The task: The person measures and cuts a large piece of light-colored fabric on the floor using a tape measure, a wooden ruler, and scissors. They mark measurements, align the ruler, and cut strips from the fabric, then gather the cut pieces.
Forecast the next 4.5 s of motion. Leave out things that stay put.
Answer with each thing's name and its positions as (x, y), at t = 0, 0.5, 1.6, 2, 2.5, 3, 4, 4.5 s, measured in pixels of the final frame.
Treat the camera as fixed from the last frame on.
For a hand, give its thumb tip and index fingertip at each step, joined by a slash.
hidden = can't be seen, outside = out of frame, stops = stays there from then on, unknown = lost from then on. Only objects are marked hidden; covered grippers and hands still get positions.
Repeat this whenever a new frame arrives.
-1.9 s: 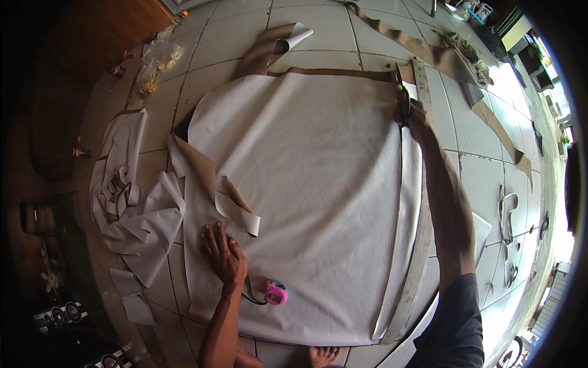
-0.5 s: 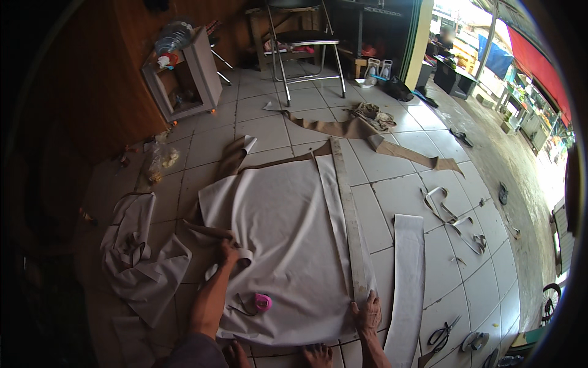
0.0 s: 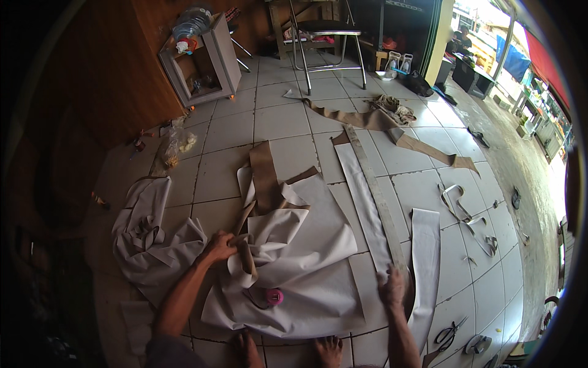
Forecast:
large light fabric sheet: (289, 262) (308, 265) (285, 215) (308, 199) (312, 238) (328, 266) (267, 303) (267, 303)
long brown fabric offcut: (393, 133) (393, 133) (393, 133) (393, 133) (371, 130) (404, 159) (239, 299) (239, 299)
thin curled fabric trimmings: (467, 219) (467, 219) (467, 219) (461, 231) (401, 151) (412, 173) hidden hidden
small folded fabric pieces: (136, 327) (136, 327) (136, 327) (136, 327) (136, 327) (136, 327) (139, 326) (126, 309)
left hand: (237, 255)/(239, 241) (335, 294)/(348, 273) (296, 228)/(302, 173) (333, 207)/(326, 185) (312, 222)/(301, 213) (293, 290)/(297, 267) (167, 325)/(166, 338) (131, 317)/(129, 319)
right hand: (378, 277)/(389, 266) (343, 283)/(339, 283) (390, 240)/(390, 214) (466, 235)/(474, 251) (371, 152)/(373, 144) (375, 228)/(372, 219) (250, 291)/(255, 290) (278, 284)/(284, 281)

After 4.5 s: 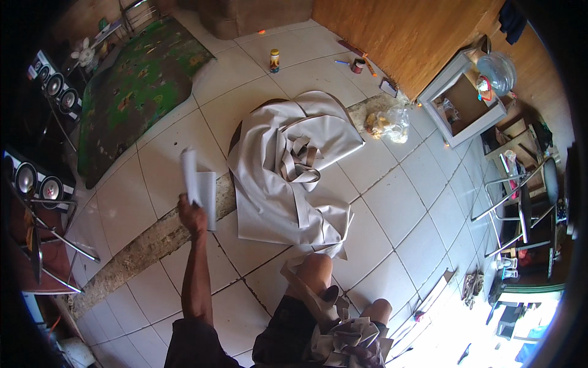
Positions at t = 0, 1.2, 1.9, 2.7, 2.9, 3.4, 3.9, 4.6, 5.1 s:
long wooden ruler: (413, 322) (413, 322) (413, 322) (413, 322) (413, 322) (410, 342) (410, 363) outside outside
large light fabric sheet: (347, 345) hidden (308, 313) outside outside outside outside outside outside
light fabric strip with brown tip: (423, 311) (423, 311) (423, 311) (423, 311) (423, 311) (423, 311) (423, 311) (423, 311) (384, 351)
small folded fabric pieces: (198, 189) (312, 174) (337, 148) (423, 313) (416, 322) stops
pile of light fabric panels: (294, 173) (306, 179) (324, 198) (407, 331) (400, 338) stops
left hand: (194, 199)/(189, 197) (306, 179)/(293, 176) (318, 162)/(311, 143) (415, 324)/(414, 304) (409, 329)/(412, 308) (412, 331)/(414, 314) (407, 328)/(409, 310) stops
right hand: (351, 325)/(352, 324) (371, 306)/(375, 308) (305, 343)/(302, 319) outside outside (361, 362)/(362, 364) (339, 363)/(343, 367) outside outside

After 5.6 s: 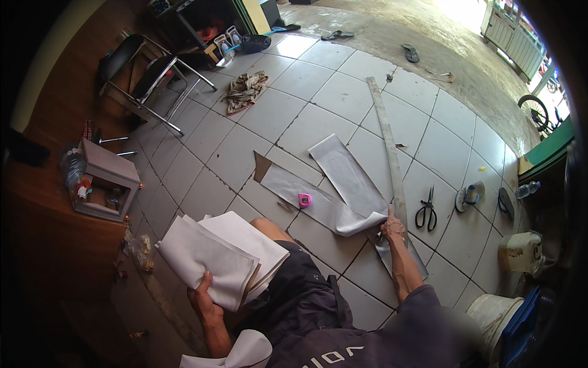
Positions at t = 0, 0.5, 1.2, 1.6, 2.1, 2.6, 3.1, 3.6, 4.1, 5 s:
black-handled scissors: (427, 212) (427, 212) (427, 203) (419, 210) (405, 220) (387, 232) (403, 198) (395, 195) (375, 188) (392, 209)
pink and teal tape measure: (304, 200) (304, 200) (304, 200) (304, 200) (315, 199) (358, 198) (395, 197) (387, 171) stops
large light fabric sheet: (246, 351) (246, 352) (239, 359) (250, 359) (258, 352) (263, 345) hidden hidden hidden (254, 318)
light fabric strip with brown tip: (320, 207) (319, 205) (348, 208) (340, 214) (324, 202) (329, 209) (334, 209) (333, 209) (306, 220) (342, 247)
wide light fabric strip: (363, 193) (369, 197) (383, 236) (376, 247) (365, 223) (361, 248) (374, 238) (370, 240) (358, 295) (370, 265)
small folded fabric pieces: (208, 260) (203, 269) (195, 275) (201, 279) (206, 289) (220, 279) (226, 263) (227, 259) (204, 278) outside
pile of light fabric panels: (243, 247) (240, 253) (231, 257) (236, 256) (242, 269) (250, 263) (254, 248) (253, 245) (242, 263) (311, 355)
left hand: (207, 274)/(201, 265) (205, 280)/(199, 273) (197, 286)/(194, 280) (203, 289)/(199, 283) (207, 300)/(206, 296) (221, 289)/(216, 283) (226, 273)/(217, 267) (231, 273)/(224, 267) (203, 293)/(200, 283) outside
right hand: (384, 227)/(390, 207) (383, 222)/(386, 215) (420, 204)/(430, 208) (364, 202)/(374, 206) (315, 214)/(325, 204) (380, 214)/(376, 221) (399, 190)/(401, 203) (376, 205)/(383, 213) (372, 256)/(373, 267) (382, 219)/(388, 225)

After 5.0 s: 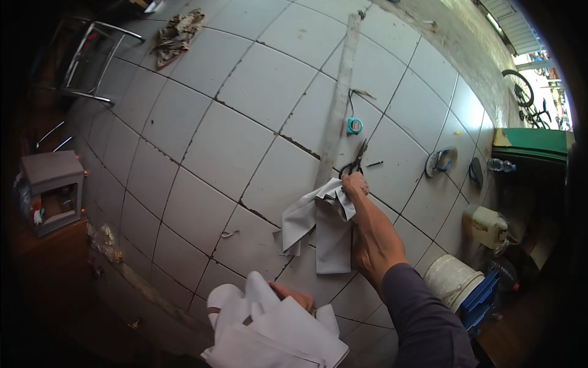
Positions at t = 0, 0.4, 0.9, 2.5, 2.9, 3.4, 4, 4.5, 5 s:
black-handled scissors: (356, 164) (359, 223) hidden outside outside hidden hidden hidden hidden
large light fabric sheet: (230, 304) (264, 287) hidden hidden hidden hidden hidden hidden hidden
light fabric strip with brown tip: (303, 216) (328, 250) hidden outside outside hidden hidden hidden hidden
wide light fabric strip: (334, 235) (360, 274) hidden outside outside hidden hidden hidden hidden
small folded fabric pieces: (262, 350) (291, 353) hidden hidden hidden hidden hidden hidden hidden
pile of light fabric panels: (289, 329) (347, 326) hidden hidden hidden hidden hidden hidden hidden
right hand: (345, 176)/(352, 181) (351, 241)/(354, 240) unknown

